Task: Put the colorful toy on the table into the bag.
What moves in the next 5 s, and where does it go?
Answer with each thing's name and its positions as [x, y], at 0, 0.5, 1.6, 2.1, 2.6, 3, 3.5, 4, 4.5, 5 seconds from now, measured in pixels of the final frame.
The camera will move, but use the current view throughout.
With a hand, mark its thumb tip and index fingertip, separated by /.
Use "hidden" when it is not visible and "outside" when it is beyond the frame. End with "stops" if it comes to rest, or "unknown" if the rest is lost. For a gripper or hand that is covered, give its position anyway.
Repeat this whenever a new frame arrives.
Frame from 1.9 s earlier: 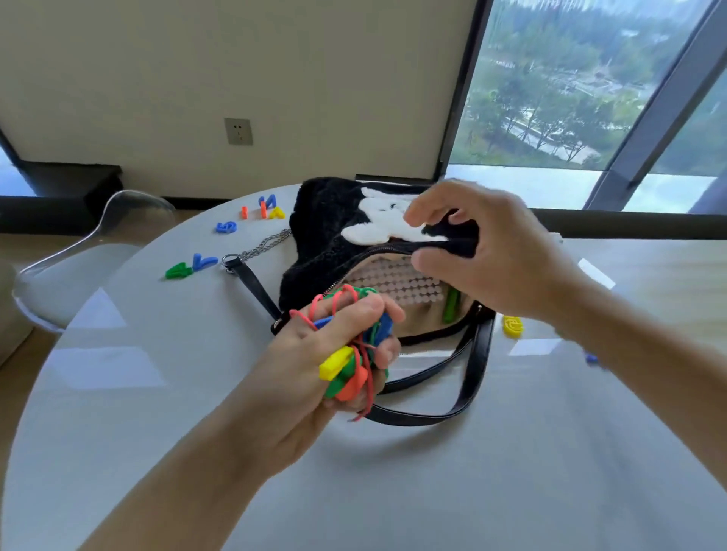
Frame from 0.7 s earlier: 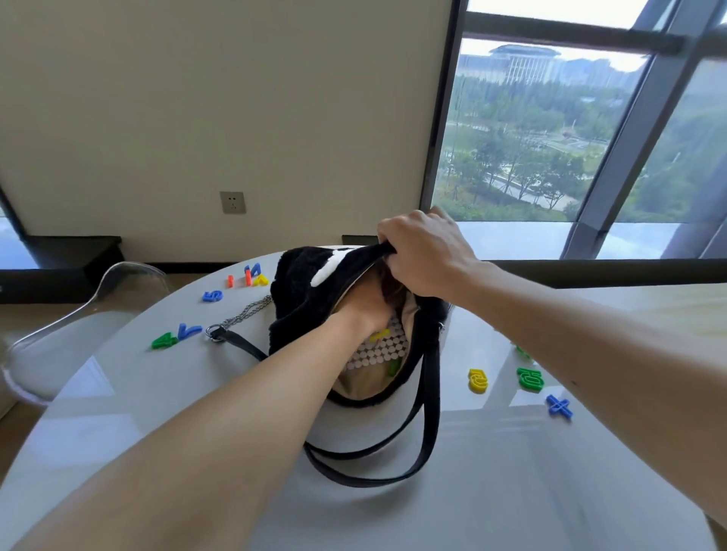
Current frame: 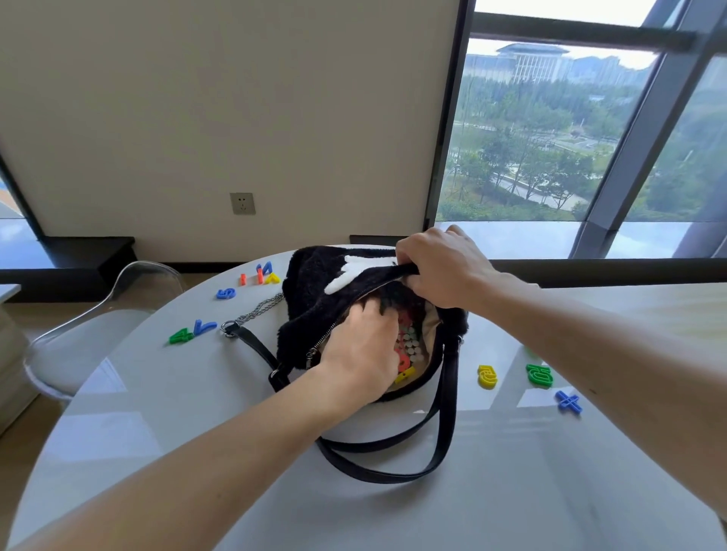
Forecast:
black furry bag with white rabbit: [366, 309] [369, 312] [384, 306] stops
bunch of colorful toy numbers with red string: [403, 358] [388, 363] stops
green toy number four: [181, 336] [181, 336] hidden hidden hidden hidden hidden [164, 315] [165, 339] [166, 365]
blue toy number seven: [204, 327] [204, 327] hidden hidden hidden hidden hidden [168, 307] hidden hidden
blue toy number five: [226, 293] [226, 293] [226, 293] [226, 293] [226, 293] [226, 293] [226, 293] [226, 293] [226, 293] [206, 296]
bunch of red, blue and yellow toy pieces: [261, 275] [261, 275] [261, 275] hidden hidden hidden hidden [191, 275] [191, 315] [192, 345]
left hand: [390, 340]/[388, 327] [393, 374]/[391, 364] [212, 315]/[209, 320] [203, 307]/[195, 320] [195, 309]/[188, 323] [196, 308]/[191, 321] [195, 307]/[190, 321] [169, 287]/[186, 284] [165, 303]/[183, 301] [163, 330]/[194, 322]
right hand: [412, 273]/[412, 271] [414, 313]/[421, 305] [215, 260]/[242, 233] [208, 284]/[242, 273] [228, 288]/[226, 286] [228, 288]/[228, 288] [236, 274]/[241, 279] [164, 274]/[158, 283] [189, 273]/[187, 274] [207, 298]/[215, 297]

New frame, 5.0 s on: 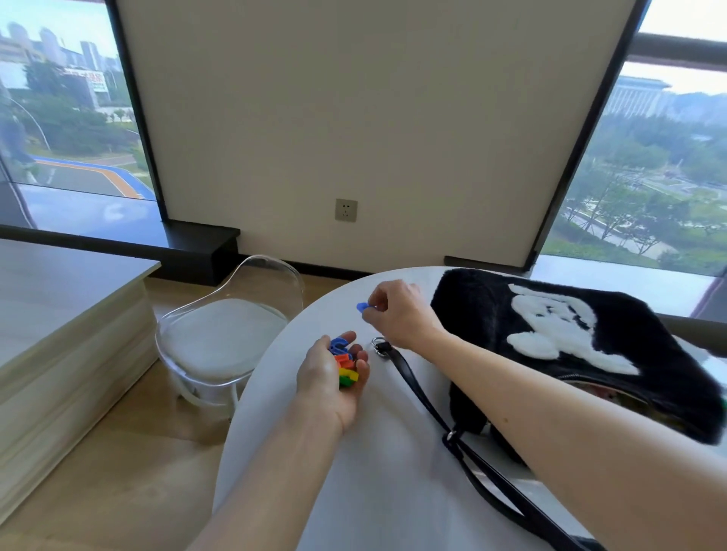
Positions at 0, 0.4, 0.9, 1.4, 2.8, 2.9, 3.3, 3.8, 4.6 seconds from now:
black furry bag with white rabbit: [562, 352] [562, 352] [537, 355] [541, 356] [575, 370] stops
blue toy number five: [363, 307] [464, 363] hidden hidden hidden hidden hidden hidden hidden
bunch of red, blue and yellow toy pieces: [344, 358] [437, 372] [620, 423] hidden [575, 392] stops
rounded yellow toy number: hidden [716, 472] [716, 472] [716, 472] hidden hidden outside hidden hidden
rounded green toy number: hidden outside outside outside outside outside outside outside [724, 523]
left hand: [329, 338]/[362, 336] [440, 326]/[467, 346] [653, 424]/[618, 438] [626, 379]/[602, 330] outside outside outside outside [700, 458]/outside
right hand: [367, 309]/[371, 309] [438, 408]/[439, 374] [648, 336]/[650, 338] [644, 333]/[647, 333] outside outside outside outside outside

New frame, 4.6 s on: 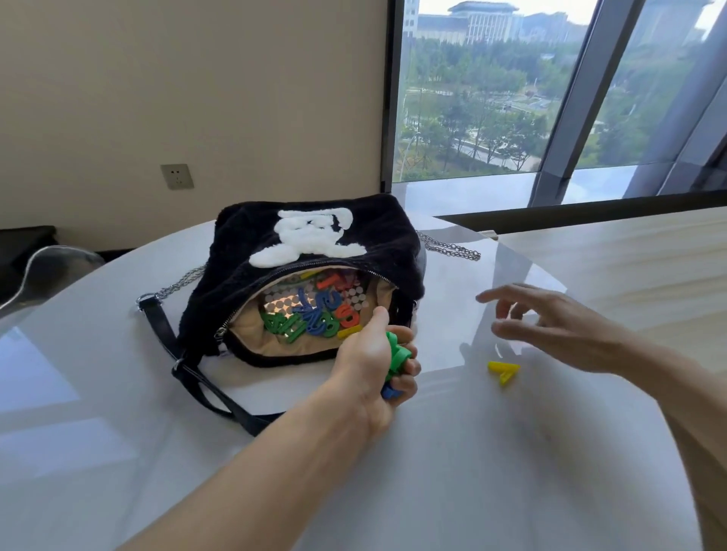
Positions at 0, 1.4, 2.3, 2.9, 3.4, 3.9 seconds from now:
black furry bag with white rabbit: [309, 270] [309, 261] [314, 261] [312, 247] stops
bunch of blue, orange and green toy numbers: hidden hidden [317, 211] [317, 211] [317, 217] [335, 221]
bunch of blue and yellow toy numbers: hidden hidden [379, 211] [379, 211] [368, 224] [349, 223]
left hand: [387, 311]/[409, 340] [387, 250]/[372, 234] [341, 271]/[342, 236] [341, 225]/[320, 241] [314, 230]/[328, 196] [333, 229]/[342, 225]
right hand: [485, 327]/[475, 306] [411, 356]/[410, 348] [384, 265]/[371, 261] [367, 180]/[378, 177] [346, 227]/[372, 209] [341, 230]/[344, 220]

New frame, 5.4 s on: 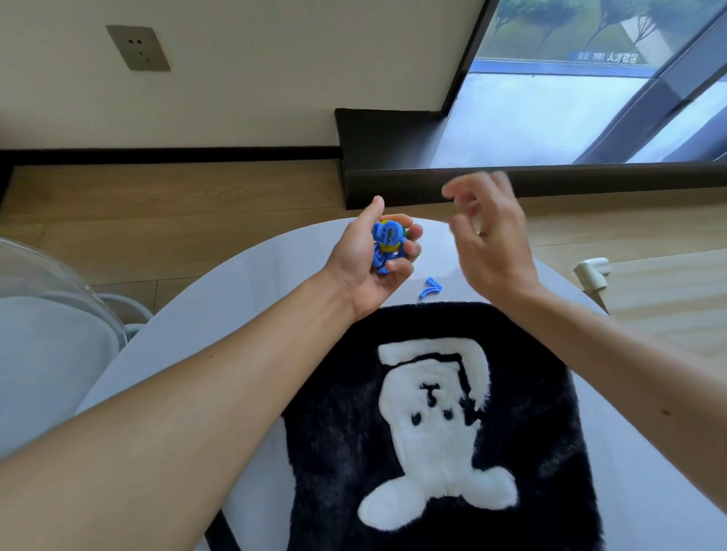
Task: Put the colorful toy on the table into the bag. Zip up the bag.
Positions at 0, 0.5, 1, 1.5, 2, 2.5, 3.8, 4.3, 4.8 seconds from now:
black furry bag with white rabbit: [437, 443] [437, 443] [437, 443] [437, 443] [441, 446] [449, 444] [440, 439] [447, 465] [433, 434]
bunch of colorful toy numbers with red string: outside outside outside outside outside outside outside outside [429, 540]
bunch of blue, orange and green toy numbers: [390, 239] [295, 275] [402, 418] outside [467, 508] outside outside outside hidden
bunch of blue and yellow toy numbers: [385, 250] [293, 293] [407, 475] outside [507, 542] outside outside outside hidden
small blue toy piece: [431, 289] [415, 282] [467, 456] outside hidden hidden hidden hidden hidden
left hand: [382, 201]/[410, 227] [281, 230]/[318, 255] [409, 359]/[460, 381] outside [459, 508]/[472, 467] outside/[502, 511] outside outside outside
right hand: [454, 214]/[439, 194] [421, 273]/[417, 276] [432, 444]/[439, 435] outside/[480, 504] [520, 468]/[516, 458] [538, 473]/[535, 457] outside outside outside/[475, 519]

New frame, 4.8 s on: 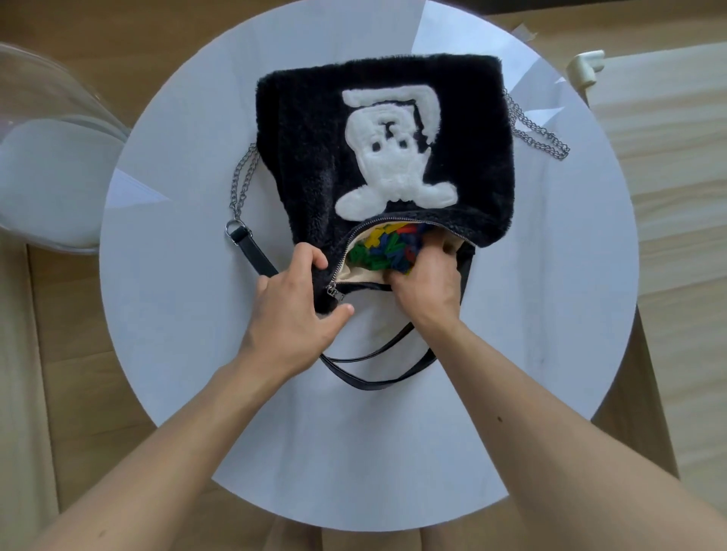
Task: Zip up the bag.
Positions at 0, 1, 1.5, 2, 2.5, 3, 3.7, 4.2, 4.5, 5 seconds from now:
black furry bag with white rabbit: [389, 170] [391, 144] [392, 145] [391, 152] [394, 155] [390, 161] [382, 170] [388, 158] [383, 167] [387, 167]
bunch of colorful toy numbers with red string: [386, 250] [410, 214] [410, 214] [410, 214] [410, 214] hidden hidden hidden hidden hidden
left hand: [354, 300]/[326, 269] [334, 250]/[336, 216] [327, 229]/[338, 210] [315, 236]/[322, 218] [330, 243]/[323, 229] [303, 246]/[313, 234] [427, 249]/[442, 222] [419, 225]/[427, 226] [430, 232]/[427, 241] [448, 224]/[433, 243]
right hand: [392, 271]/[422, 242] [354, 242]/[358, 240] [335, 226]/[340, 216] [326, 237]/[327, 230] [327, 237]/[345, 272] [404, 250]/[413, 274] [462, 273]/[451, 268] [497, 217]/[487, 226] [503, 225]/[491, 237] [438, 238]/[447, 266]

